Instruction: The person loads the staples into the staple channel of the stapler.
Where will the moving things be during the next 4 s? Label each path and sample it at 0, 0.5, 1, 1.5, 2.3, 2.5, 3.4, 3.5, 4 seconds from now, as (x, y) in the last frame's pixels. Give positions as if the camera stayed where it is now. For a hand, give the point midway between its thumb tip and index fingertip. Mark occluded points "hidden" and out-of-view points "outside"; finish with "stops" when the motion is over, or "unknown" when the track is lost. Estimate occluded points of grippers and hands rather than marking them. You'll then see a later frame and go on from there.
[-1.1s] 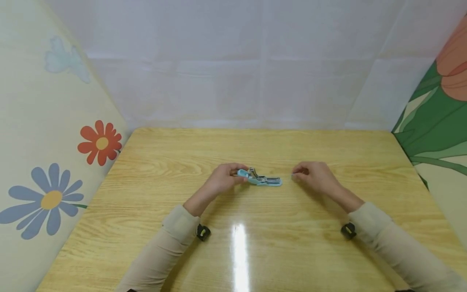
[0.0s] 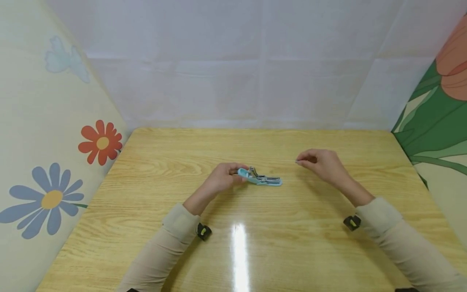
light blue stapler: (260, 179) (260, 179) (261, 179) (261, 179) (261, 179) (261, 179) (264, 178) (266, 177) (271, 175)
small strip of staples: (297, 162) (286, 163) (279, 166) (277, 171) (273, 178) (274, 179) hidden hidden hidden
left hand: (233, 173) (234, 174) (234, 174) (234, 174) (235, 173) (235, 173) (238, 170) (243, 169) (256, 172)
right hand: (281, 161) (271, 162) (264, 165) (261, 170) (259, 178) (258, 178) (265, 178) stops

